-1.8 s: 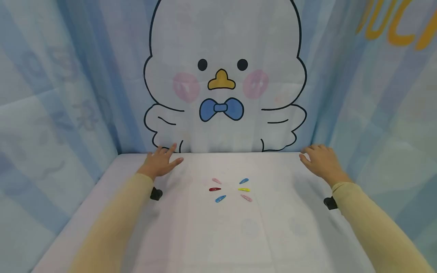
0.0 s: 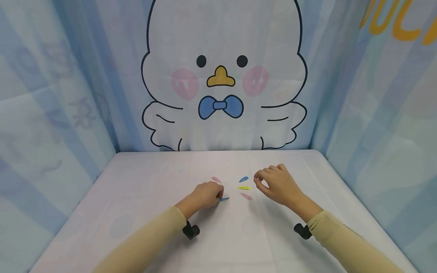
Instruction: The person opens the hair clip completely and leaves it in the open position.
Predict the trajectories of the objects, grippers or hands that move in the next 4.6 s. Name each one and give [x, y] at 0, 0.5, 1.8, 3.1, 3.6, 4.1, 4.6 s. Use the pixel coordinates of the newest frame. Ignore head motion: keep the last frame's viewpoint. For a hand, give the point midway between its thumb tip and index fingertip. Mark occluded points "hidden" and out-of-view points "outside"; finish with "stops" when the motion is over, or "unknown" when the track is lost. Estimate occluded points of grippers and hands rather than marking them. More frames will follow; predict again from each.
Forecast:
blue snap hair clip: [224, 199] [233, 195] [233, 181] [233, 178] [227, 189] [223, 199] [222, 203]
left hand: [221, 198] [230, 194] [229, 181] [227, 180] [222, 189] [219, 199] [218, 202]
right hand: [256, 180] [244, 190] [243, 185] [245, 183] [249, 186] [246, 191] [247, 196]

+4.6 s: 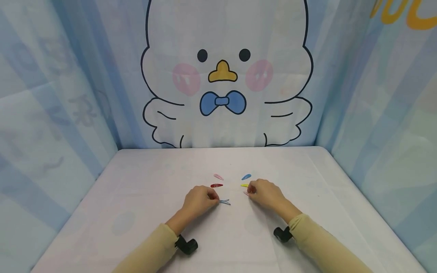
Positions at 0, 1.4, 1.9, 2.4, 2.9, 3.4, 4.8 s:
left hand: [220, 201] [221, 200] [226, 196] [236, 198] [239, 195] [238, 194] [229, 189]

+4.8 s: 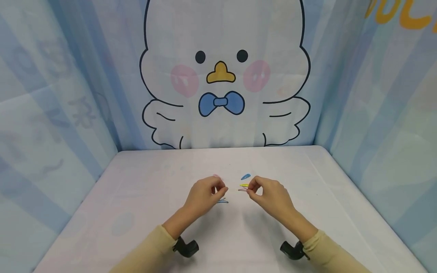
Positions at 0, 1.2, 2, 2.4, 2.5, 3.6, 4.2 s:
pink snap hair clip: [244, 190] [245, 200] stops
red snap hair clip: [217, 185] [217, 185] [216, 185] [216, 185] [216, 185] [229, 189] [231, 184]
left hand: [228, 189] [216, 182] [216, 185] [216, 186] [216, 186] [227, 190] [231, 184]
right hand: [250, 190] [250, 199] [249, 199] [249, 200] [248, 199] [237, 190] [237, 186]

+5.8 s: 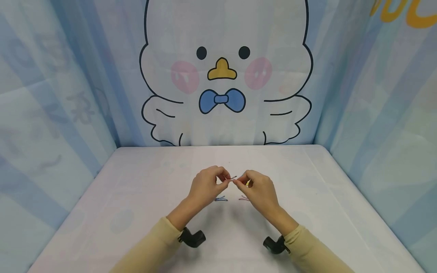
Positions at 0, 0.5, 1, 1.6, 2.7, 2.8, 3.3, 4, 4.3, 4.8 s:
red snap hair clip: [232, 179] [225, 180] [219, 186] [219, 189] stops
yellow snap hair clip: [248, 184] [248, 184] [248, 184] [244, 183] [244, 181] [240, 180] [237, 181] stops
left hand: [230, 180] [222, 181] [218, 185] [218, 188] [222, 183] [226, 181] [237, 182] [233, 179] [233, 180] [234, 182]
right hand: [238, 182] [242, 181] [249, 182] [248, 182] [247, 182] [245, 181] [241, 182] stops

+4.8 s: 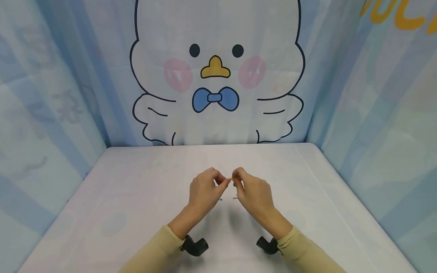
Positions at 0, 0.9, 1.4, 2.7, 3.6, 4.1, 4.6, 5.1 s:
yellow snap hair clip: [231, 179] [230, 179] [237, 183] [239, 188] stops
pink snap hair clip: hidden hidden hidden [212, 175] [211, 176] [209, 179] [223, 180] [226, 180]
left hand: [228, 182] [225, 181] [218, 179] [211, 174] [209, 178] [210, 179] [222, 180] [225, 180]
right hand: [235, 178] [237, 181] [242, 184] [243, 187] [245, 187] [242, 185] [232, 180] [230, 182]

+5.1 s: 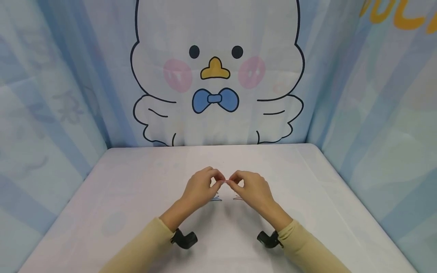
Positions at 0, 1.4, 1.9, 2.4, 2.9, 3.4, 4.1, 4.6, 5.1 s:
pink snap hair clip: [226, 180] [227, 177] [227, 177] [223, 176] [217, 179] [215, 182] [216, 182] [216, 182] hidden
left hand: [224, 181] [225, 177] [223, 177] [220, 177] [214, 179] [212, 181] [212, 182] [214, 182] [229, 179]
right hand: [230, 182] [234, 181] [233, 180] [238, 178] [243, 176] [242, 172] [244, 179] [249, 178] [239, 178]

